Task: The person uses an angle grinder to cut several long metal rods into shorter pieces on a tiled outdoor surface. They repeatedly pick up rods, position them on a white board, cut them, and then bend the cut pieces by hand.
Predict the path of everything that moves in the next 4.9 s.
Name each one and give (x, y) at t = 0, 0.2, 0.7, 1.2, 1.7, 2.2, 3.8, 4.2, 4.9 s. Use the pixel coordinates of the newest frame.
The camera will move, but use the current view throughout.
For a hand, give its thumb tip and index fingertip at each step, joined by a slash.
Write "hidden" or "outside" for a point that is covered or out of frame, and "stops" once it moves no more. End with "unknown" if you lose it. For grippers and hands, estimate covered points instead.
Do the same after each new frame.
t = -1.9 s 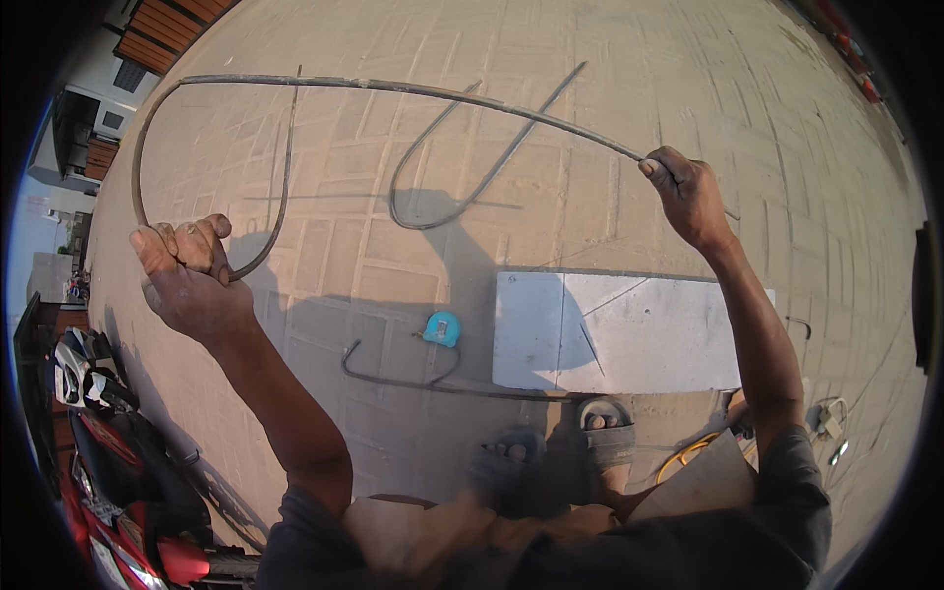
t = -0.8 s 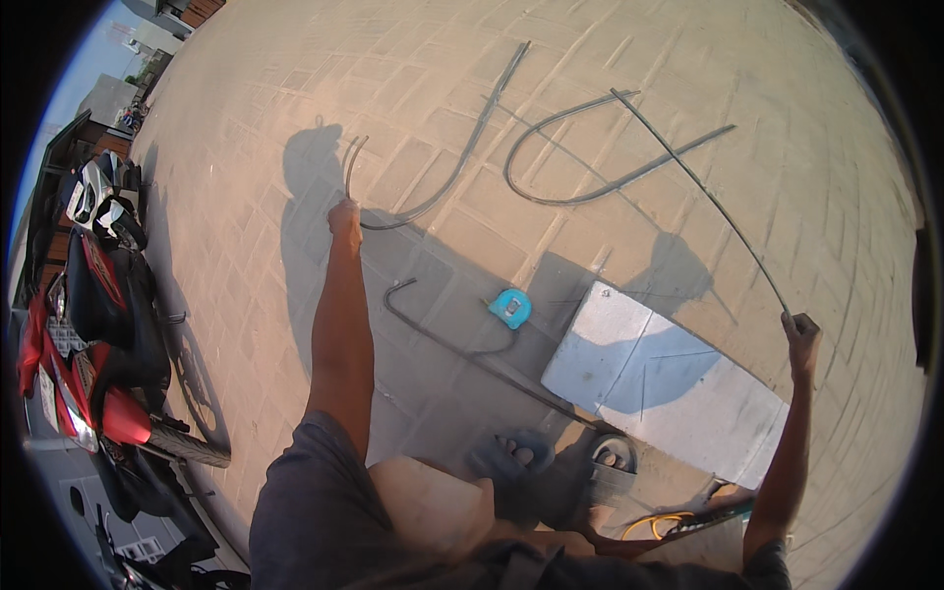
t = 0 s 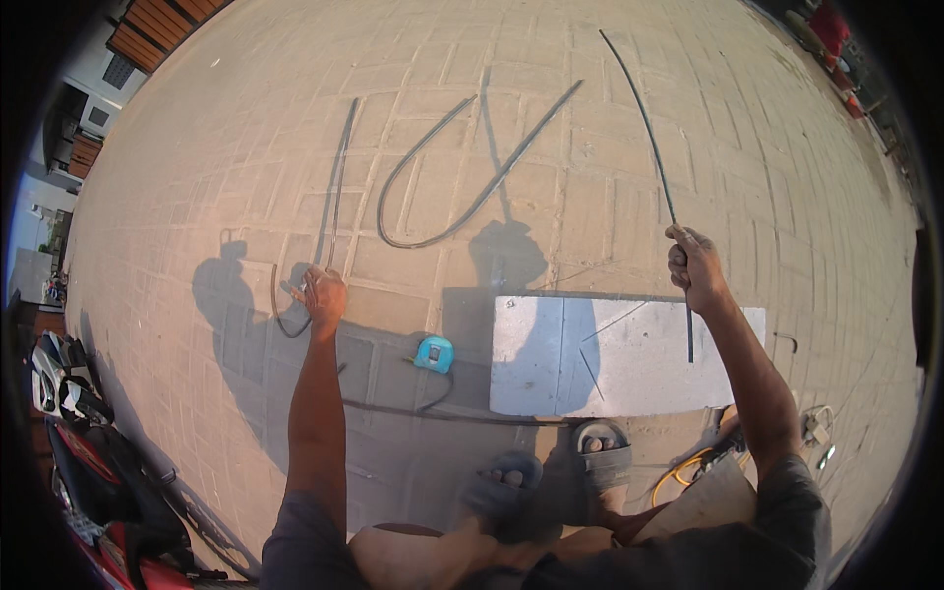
J-shaped bent metal rod: (320, 260) (458, 226) stops
J-shaped bent metal rod: (460, 221) (460, 221) (512, 204) (581, 307) (570, 306) (544, 306) (530, 307) (531, 309) (546, 309)
straight metal rod: (664, 184) (742, 206) (869, 230) (874, 295) (685, 250) (661, 296) (602, 286) (628, 289) (649, 293)
left hand: (335, 269)/(324, 269) (325, 235)/(326, 249) (507, 216)/(499, 215) (579, 318)/(581, 305) (530, 329)/(537, 291) (499, 313)/(508, 285) (461, 282)/(466, 269) (474, 299)/(475, 291) (479, 321)/(476, 311)
right hand: (682, 227)/(674, 237) (730, 212)/(721, 220) (830, 253)/(818, 252) (847, 296)/(842, 299) (752, 295)/(752, 289) (684, 291)/(684, 284) (693, 284)/(687, 274) (689, 286)/(684, 279) (687, 284)/(682, 281)

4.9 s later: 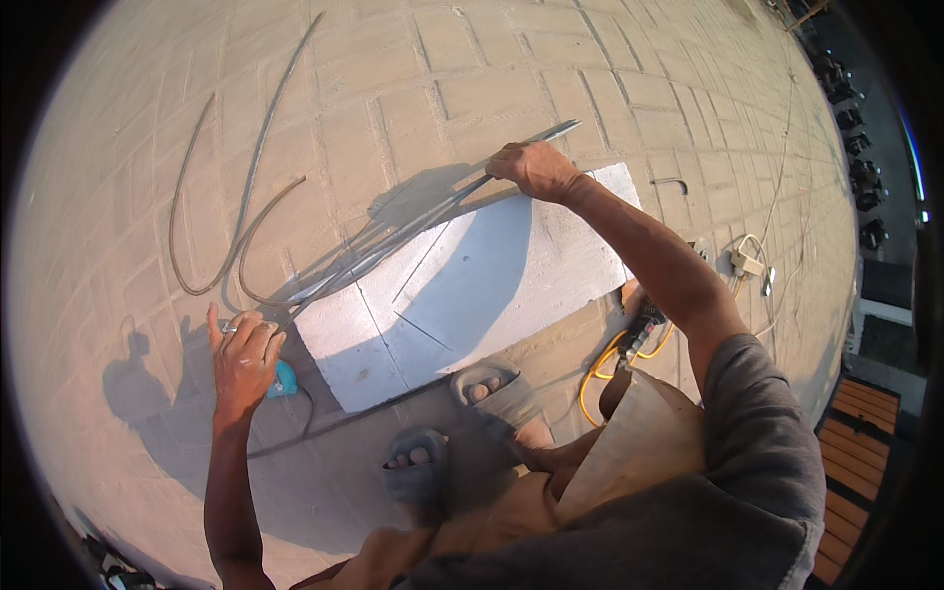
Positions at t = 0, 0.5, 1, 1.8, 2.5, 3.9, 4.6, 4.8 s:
J-shaped bent metal rod: (339, 285) (314, 286) (322, 283) (322, 283) (349, 279) (325, 296) (503, 239) (502, 234)
straight metal rod: (435, 214) (400, 228) (400, 228) (399, 228) (379, 93) (321, 171) stops
left hand: (279, 338)/(271, 331) (240, 304)/(241, 289) (251, 298)/(248, 284) (252, 293)/(249, 284) (256, 299)/(262, 287) (287, 353)/(291, 346) (541, 369)/(536, 369) (536, 363)/(518, 342)
right hand: (500, 170)/(493, 169) (511, 164)/(500, 162) (510, 164)/(501, 160) (510, 165)/(502, 160) (521, 85)/(513, 77) (492, 119)/(481, 117) (282, 105)/(277, 124) (264, 211)/(270, 217)

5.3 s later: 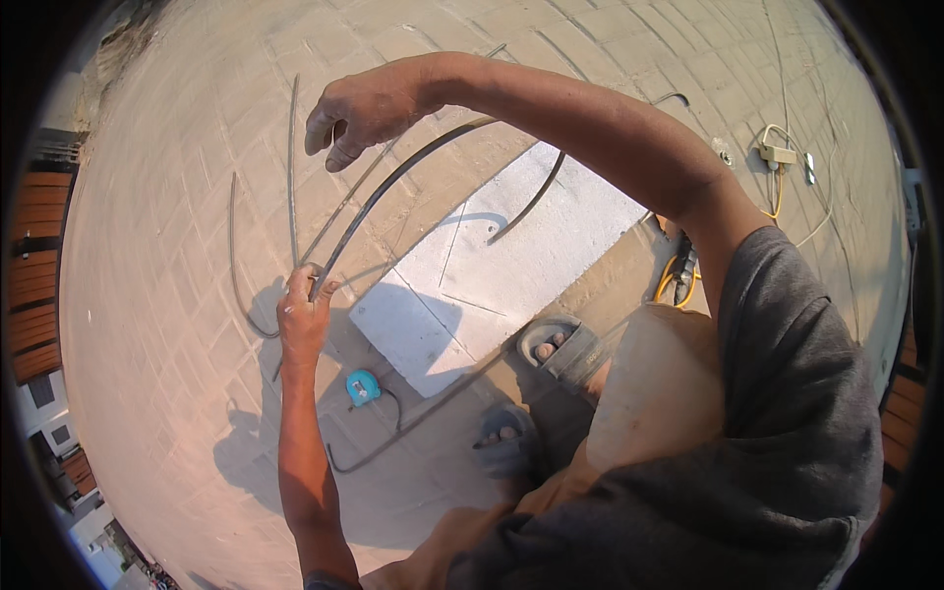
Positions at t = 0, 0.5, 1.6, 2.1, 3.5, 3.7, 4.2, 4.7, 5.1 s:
J-shaped bent metal rod: (406, 165) (370, 166) (486, 271) (485, 232) (485, 223) stops
teal angle grinder: (686, 254) (686, 254) (686, 254) (686, 254) (658, 163) (619, 154) (574, 155) (585, 160) (642, 168)
left hand: (332, 278)/(316, 271) (338, 283)/(335, 304) (333, 251)/(330, 233) (354, 156)/(355, 146) (674, 146)/(653, 150) (624, 125)/(617, 132) (590, 140)/(578, 140) (616, 144)/(573, 142) (675, 168)/(616, 162)
right hand: (342, 155)/(337, 135) (526, 213)/(498, 210) (553, 118)/(546, 110) (553, 121)/(554, 116) (675, 195)/(647, 165) (668, 207)/(618, 178) (622, 224)/(586, 210) (617, 218)/(597, 172) (647, 224)/(636, 176)

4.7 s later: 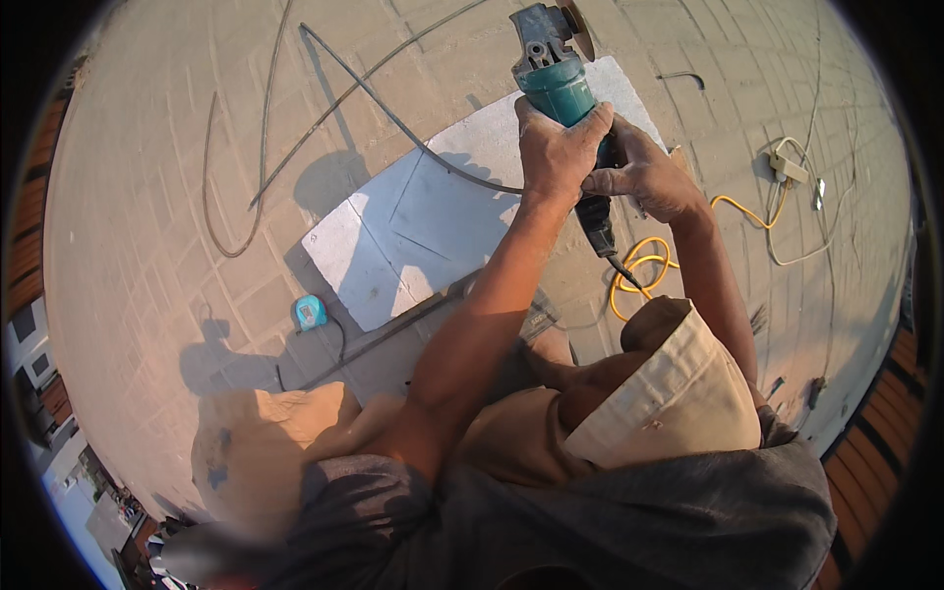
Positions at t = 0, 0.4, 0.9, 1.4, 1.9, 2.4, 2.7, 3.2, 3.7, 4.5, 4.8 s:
J-shaped bent metal rod: (450, 167) (450, 167) (455, 174) (449, 162) (448, 166) (456, 169) (467, 172) (477, 173) stops
teal angle grinder: (568, 118) (634, 141) (629, 208) (576, 234) (574, 238) (578, 245) (580, 249) (580, 247) stops
left hand: (611, 109)/(566, 97) (671, 151)/(611, 128) (356, 80)/(364, 110) (361, 46)/(360, 57) (361, 52)/(364, 62) (365, 53)/(370, 66) (367, 52)/(372, 65) (366, 45)/(374, 55) stops
right hand: (591, 186)/(585, 134) (626, 201)/(628, 148) (626, 272)/(625, 218) (575, 287)/(575, 245) (570, 286)/(573, 245) (576, 294)/(578, 252) (580, 294)/(581, 255) (582, 294)/(583, 250) stops

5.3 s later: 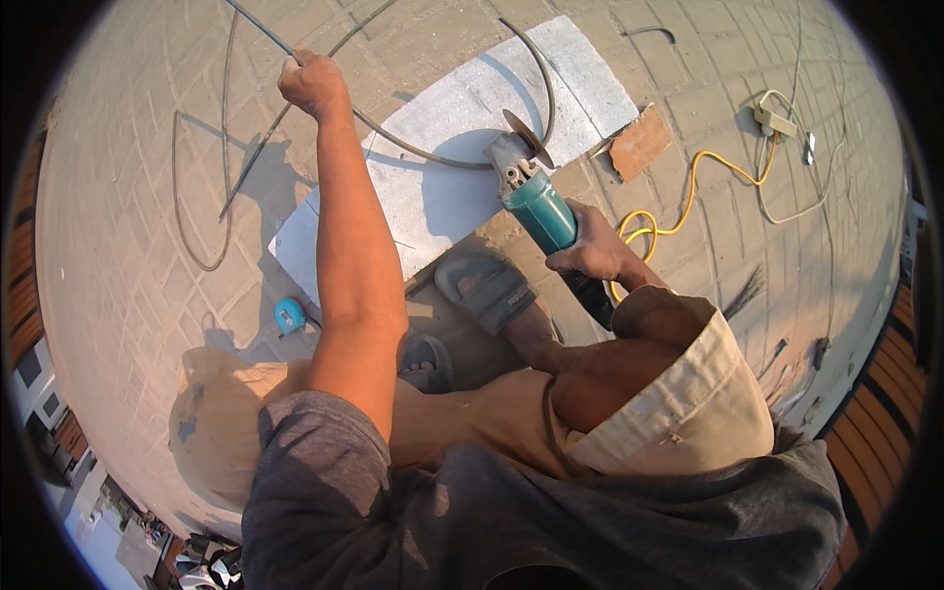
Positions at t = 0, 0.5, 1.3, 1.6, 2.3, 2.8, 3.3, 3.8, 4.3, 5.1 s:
J-shaped bent metal rod: (425, 155) (431, 155) (425, 153) (431, 156) (399, 139) (399, 139) (399, 139) (399, 139) (399, 139) (391, 159)
teal angle grinder: (543, 214) (549, 215) (544, 210) (573, 139) (610, 53) (555, 44) (524, 48) (544, 60) (675, 120) (669, 130)
left hand: (297, 49)/(306, 57) (300, 51)/(311, 62) (300, 51)/(308, 64) (307, 57)/(317, 74) outside/(377, 22) (568, 6)/(573, 27) (524, 9)/(532, 28) (551, 35)/(553, 45) (402, 17)/(380, 34) (311, 76)/(319, 80)
right hand: (552, 263)/(549, 217) (556, 263)/(552, 219) (553, 258)/(550, 215) (575, 196)/(567, 143) (590, 32)/(586, 44) (612, 90)/(573, 55) (564, 124)/(528, 128) (555, 113)/(542, 89) (649, 138)/(657, 134) (650, 131)/(659, 148)

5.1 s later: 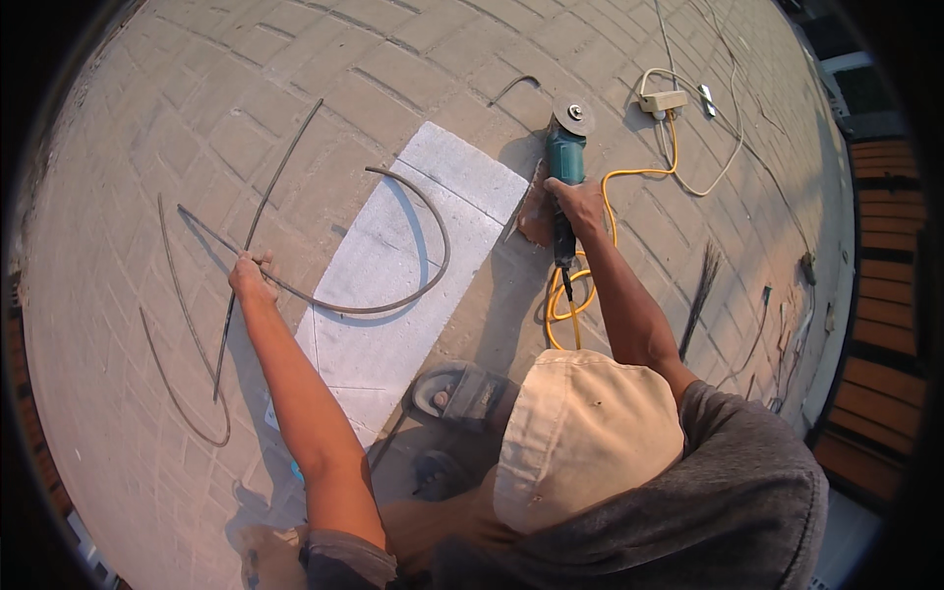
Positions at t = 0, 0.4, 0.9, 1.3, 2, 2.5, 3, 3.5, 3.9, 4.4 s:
J-shaped bent metal rod: (339, 308) (338, 305) (312, 330) (295, 304) (296, 400) (252, 474) (313, 507) (329, 493) (343, 462) (351, 476)
teal angle grinder: (566, 174) (565, 169) (537, 258) stops
short curved metal rod piece: hidden hidden hidden hidden hidden hidden hidden hidden (341, 449) (287, 305)
left hand: (244, 252)/(253, 252) (233, 246)/(244, 241) (156, 289)/(195, 272) (195, 369)/(264, 335) (201, 445)/(240, 423) (213, 508)/(224, 493) (288, 523)/(295, 547) (287, 517)/(297, 537) (274, 515)/(279, 536) (305, 518)/(303, 539)
right hand: (550, 184)/(566, 192) (544, 185)/(567, 191) (365, 155)/(385, 139) (367, 61)/(373, 53) (312, 181)/(326, 177) (249, 525)/(278, 514) (287, 556)/(315, 544) (331, 569)/(331, 548) (338, 453)/(349, 412) (227, 274)/(251, 270)

